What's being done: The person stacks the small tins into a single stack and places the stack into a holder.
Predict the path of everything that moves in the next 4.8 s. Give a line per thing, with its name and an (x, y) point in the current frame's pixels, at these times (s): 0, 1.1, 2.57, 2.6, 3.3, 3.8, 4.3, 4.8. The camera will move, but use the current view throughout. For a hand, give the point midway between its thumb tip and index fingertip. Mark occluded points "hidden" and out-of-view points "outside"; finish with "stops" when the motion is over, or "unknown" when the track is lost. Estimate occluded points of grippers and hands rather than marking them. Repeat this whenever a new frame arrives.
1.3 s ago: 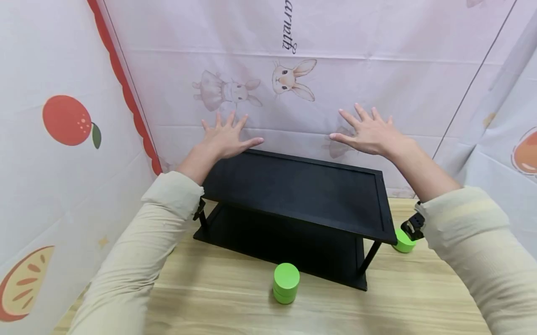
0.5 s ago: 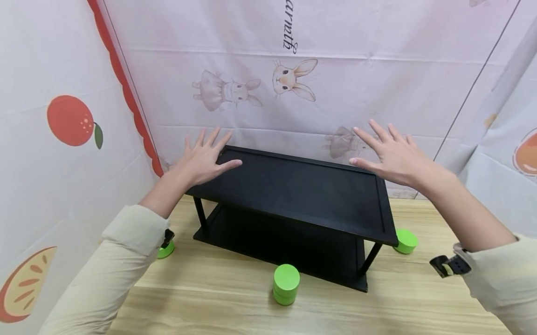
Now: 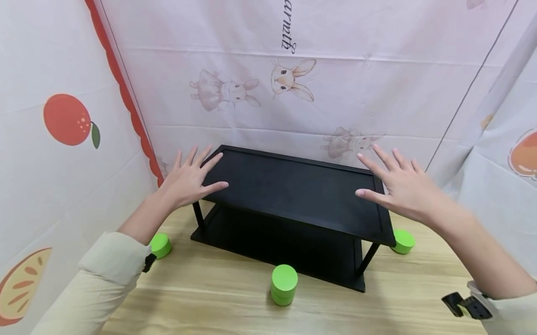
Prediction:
left hand: (221, 169) (212, 191) unknown
right hand: (354, 175) (345, 229) (344, 222) (344, 222) (344, 222) (343, 219) (343, 215) (346, 211)

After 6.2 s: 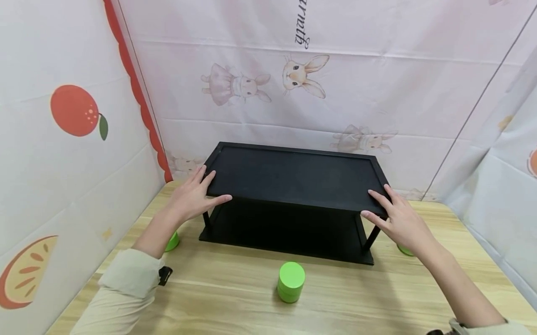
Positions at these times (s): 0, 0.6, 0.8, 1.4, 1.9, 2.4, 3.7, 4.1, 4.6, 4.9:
right hand: (362, 202) (362, 200) (361, 201) (360, 201) (362, 199) (359, 198) (359, 195) (359, 195) (364, 194) (380, 190)

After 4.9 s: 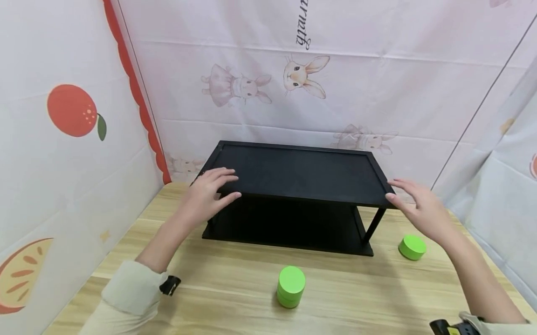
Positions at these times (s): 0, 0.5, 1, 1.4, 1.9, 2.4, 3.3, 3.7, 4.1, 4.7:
left hand: (236, 188) (267, 247) (282, 276) (285, 280) stops
right hand: (383, 189) (422, 199) (424, 220) (417, 236) (418, 244) (414, 246) stops

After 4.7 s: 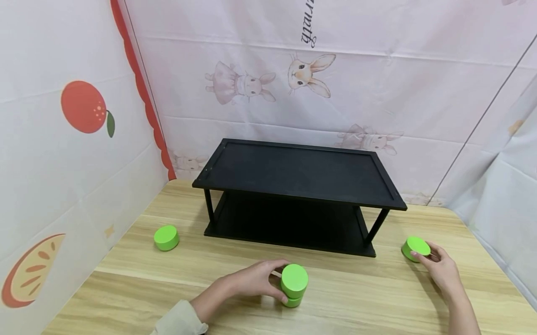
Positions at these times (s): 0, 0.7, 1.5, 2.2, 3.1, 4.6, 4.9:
small round green tin: (416, 249) (417, 249) (421, 244) (421, 242) (422, 243) (401, 243) (393, 244)
right hand: (415, 247) (417, 246) (420, 242) (419, 239) (421, 241) (399, 241) (392, 241)

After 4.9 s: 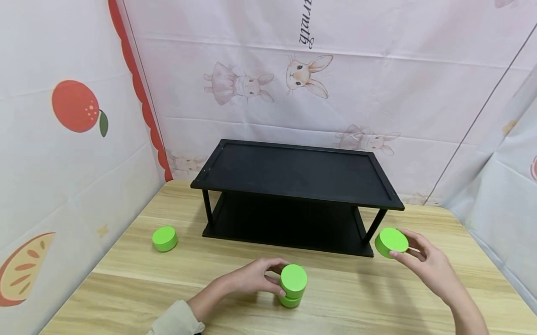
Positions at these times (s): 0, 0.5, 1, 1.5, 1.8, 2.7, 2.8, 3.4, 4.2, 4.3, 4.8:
small round green tin: (391, 243) (376, 245) (365, 245) (355, 247) (348, 249) (336, 257) (335, 258) (327, 260) (316, 267) (315, 267) (307, 269)
right hand: (389, 241) (374, 243) (363, 242) (353, 244) (347, 247) (334, 255) (332, 256) (325, 257) (314, 264) (313, 264) (305, 266)

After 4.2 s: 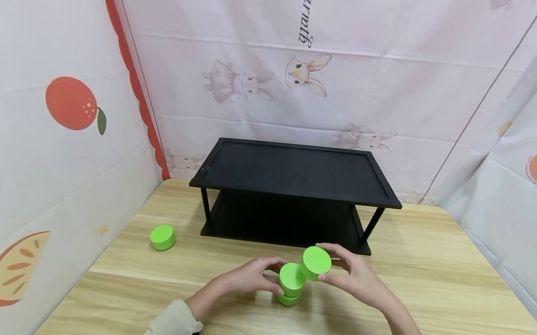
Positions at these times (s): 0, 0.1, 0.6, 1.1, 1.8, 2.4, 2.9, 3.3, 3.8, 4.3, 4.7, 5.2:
small round green tin: (315, 263) (315, 263) (307, 266) (302, 266) (298, 266) stops
right hand: (313, 260) (312, 261) (305, 262) (300, 263) unknown

